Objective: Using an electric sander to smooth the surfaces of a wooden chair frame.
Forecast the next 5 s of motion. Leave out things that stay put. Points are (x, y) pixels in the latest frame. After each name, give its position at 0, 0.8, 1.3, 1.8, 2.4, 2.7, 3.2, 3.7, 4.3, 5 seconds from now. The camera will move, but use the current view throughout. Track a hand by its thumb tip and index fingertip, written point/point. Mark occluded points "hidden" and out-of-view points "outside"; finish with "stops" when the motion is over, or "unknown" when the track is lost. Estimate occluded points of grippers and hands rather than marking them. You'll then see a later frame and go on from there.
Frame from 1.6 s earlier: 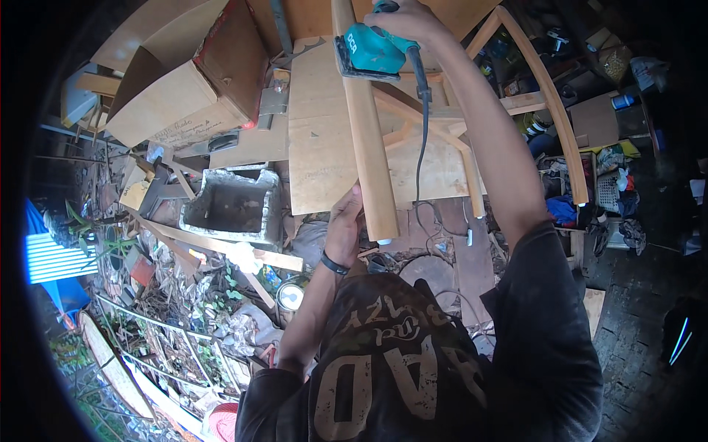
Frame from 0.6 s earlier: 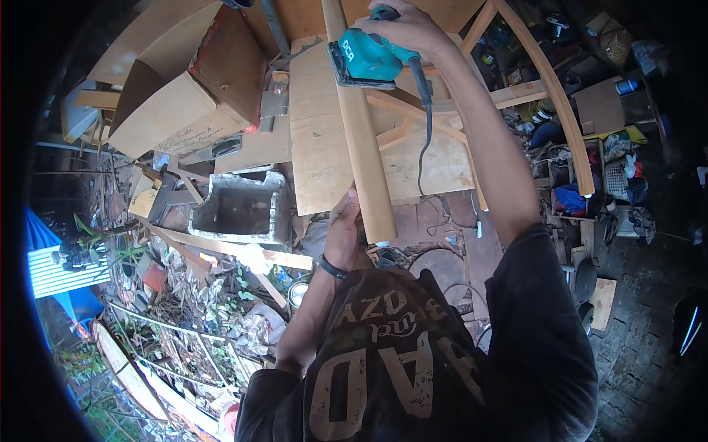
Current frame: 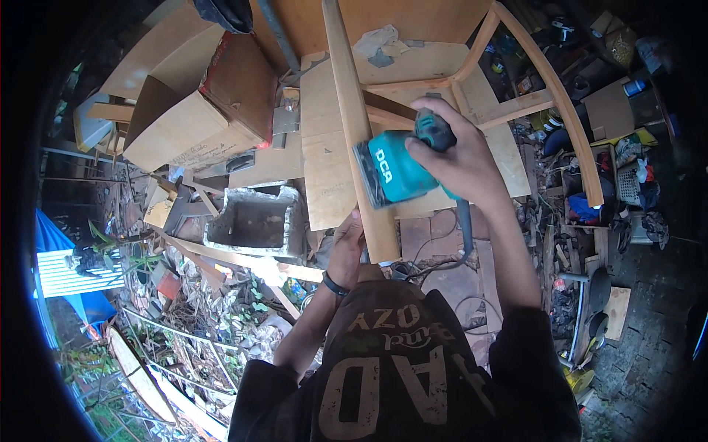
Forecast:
teal electric palm sander: (403, 164) (382, 166) (387, 149) (375, 102) (421, 240) (396, 90) (429, 243) (388, 92) (411, 171) (404, 137)
left hand: (356, 213)/(370, 201) (361, 212)/(369, 196) (360, 209)/(366, 193) (357, 209)/(364, 192) (360, 215)/(370, 197) (356, 205)/(356, 182) (348, 210)/(351, 184) (347, 202)/(342, 178) (346, 206)/(342, 182) (349, 200)/(351, 175)
right hand: (412, 145)/(418, 108) (386, 155)/(386, 105) (387, 134)/(393, 90) (364, 81)/(374, 49) (442, 246)/(446, 195) (404, 66)/(408, 53) (443, 241)/(451, 197) (401, 69)/(404, 61) (428, 150)/(432, 130) (424, 117)/(428, 104)

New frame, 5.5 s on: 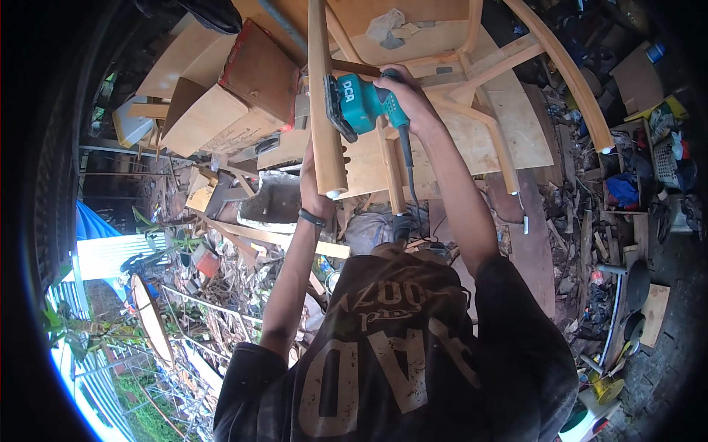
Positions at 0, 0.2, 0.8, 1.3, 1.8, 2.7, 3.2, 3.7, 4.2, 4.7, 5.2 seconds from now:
teal electric palm sander: (361, 104) (368, 157) (366, 156) (365, 115) (356, 123) (460, 235) (506, 295) (501, 283) (441, 199) (347, 158) (351, 136)
left hand: (317, 154)/(324, 135) (313, 155)/(316, 137) (317, 157)/(315, 135) (323, 147)/(326, 127) (326, 151)/(328, 127) (335, 160)/(329, 138) (337, 168)/(324, 150) (334, 185)/(332, 153) (317, 140)/(335, 124) (323, 141)/(341, 125) (323, 136)/(344, 125)
right hand: (374, 86)/(379, 75) (382, 141)/(387, 120) (380, 139)/(387, 115) (371, 88)/(377, 70) (351, 100)/(361, 70) (464, 228)/(476, 199) (513, 286)/(525, 272) (510, 282)/(523, 265) (464, 202)/(485, 156) (353, 134)/(360, 102) (356, 117)/(367, 86)

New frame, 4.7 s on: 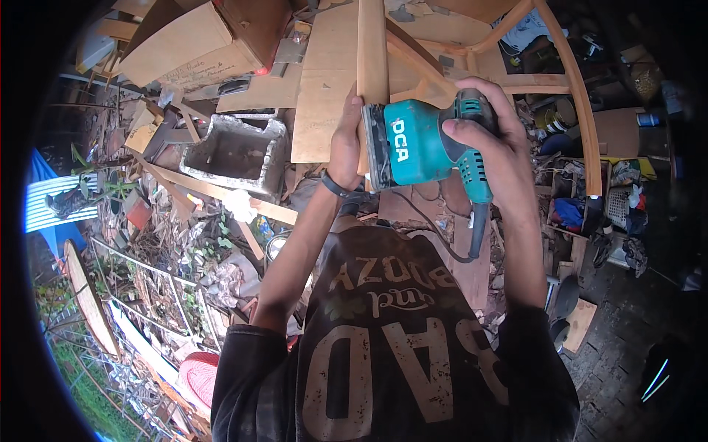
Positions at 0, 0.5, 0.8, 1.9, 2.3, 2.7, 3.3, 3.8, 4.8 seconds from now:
teal electric palm sander: (420, 141) (428, 116) (420, 138) (390, 138) (427, 164) (493, 222) (475, 193) (448, 156) (408, 39)
left hand: (355, 100)/(377, 88) (357, 94)/(385, 90) (356, 99)/(376, 89) (346, 109)/(381, 92) (342, 106)/(377, 100) (386, 172)/(375, 115) (337, 128)/(361, 114) (360, 103)/(354, 82) (347, 107)/(350, 86)
right hand: (449, 121)/(456, 86) (453, 103)/(464, 72) (443, 113)/(452, 75) (389, 115)/(408, 57) (444, 154)/(451, 104) (500, 221)/(520, 194) (494, 203)/(515, 175) (487, 152)/(493, 126) (411, 12)/(425, 6)

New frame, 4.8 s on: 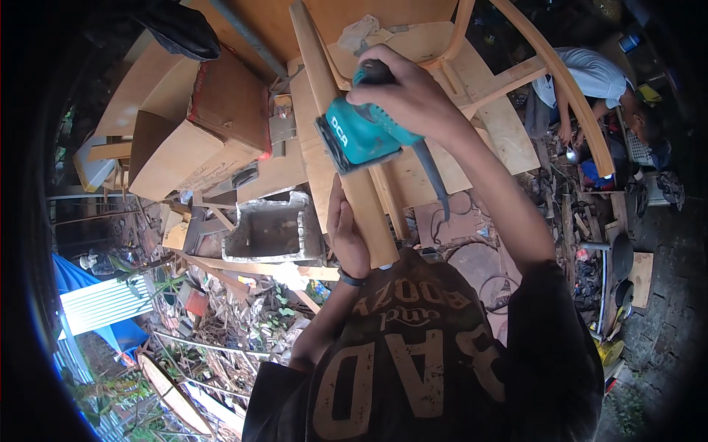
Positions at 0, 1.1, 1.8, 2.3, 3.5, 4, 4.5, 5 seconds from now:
teal electric palm sander: (365, 124) (409, 216) (455, 246) (500, 267) (508, 259) (539, 277) (354, 257) (315, 69)
left hand: (344, 203)/(340, 177) (335, 207)/(336, 181) (342, 197)/(326, 176) (320, 130)/(281, 114) (421, 305)/(409, 287) (517, 280)/(532, 234) (386, 282)/(363, 205) (337, 88)/(319, 57)
right hand: (353, 98)/(365, 76) (428, 193)/(427, 159) (468, 241)/(474, 213) (507, 264)/(518, 253) (513, 262)/(525, 241) (527, 297)/(555, 249) (348, 285)/(333, 217) (290, 80)/(301, 42)

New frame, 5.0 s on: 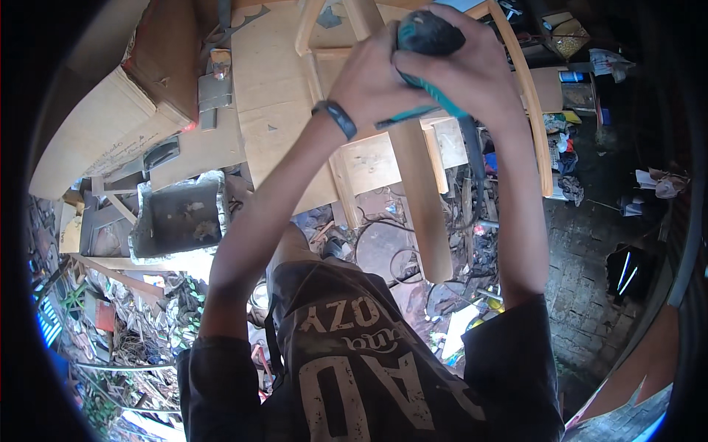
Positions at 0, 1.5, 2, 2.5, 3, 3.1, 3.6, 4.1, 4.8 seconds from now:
teal electric palm sander: (423, 66) (471, 290) (404, 79) (449, 304) (384, 72) (392, 86) (428, 239) (404, 159) (379, 74)
left hand: (439, 102)/(412, 45) (448, 304)/(472, 256) (406, 81)/(410, 31) (446, 324)/(462, 266) (389, 78)/(386, 15) (401, 121)/(401, 57) (425, 268)/(439, 197) (405, 205)/(408, 126) (380, 99)/(377, 42)
right hand: (404, 68)/(420, 24) (454, 307)/(483, 257) (390, 48)/(411, 27) (432, 322)/(454, 278) (354, 45)/(365, 7) (367, 86)/(380, 39) (406, 258)/(428, 202) (382, 179)/(405, 109) (322, 77)/(333, 45)

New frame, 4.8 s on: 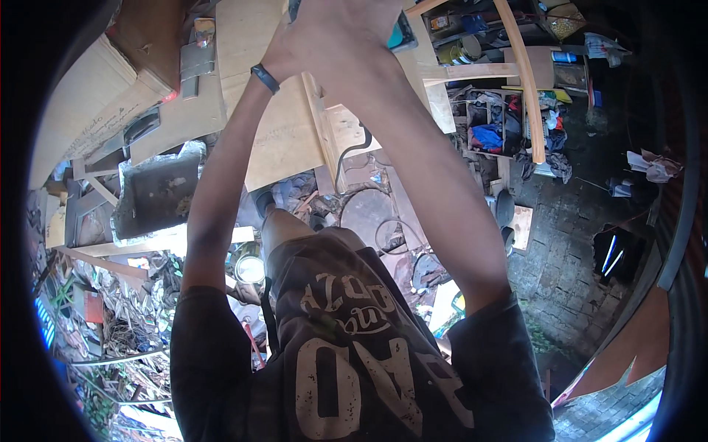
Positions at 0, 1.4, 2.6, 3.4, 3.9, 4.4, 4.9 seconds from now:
teal electric palm sander: (371, 22) (424, 283) (408, 270) (420, 267) (451, 297) (451, 281) (453, 275)
left hand: (371, 46)/outside (407, 303)/(421, 285) (375, 275)/(385, 260) (401, 278)/(409, 263) (443, 310)/(467, 303) (426, 224)/(425, 200) (429, 216)/(428, 188)
right hand: (311, 23)/outside (400, 314)/(404, 292) (373, 301)/(376, 274) (381, 301)/(377, 271) (430, 311)/(460, 304) (460, 286)/(475, 281) (464, 280)/(475, 275)

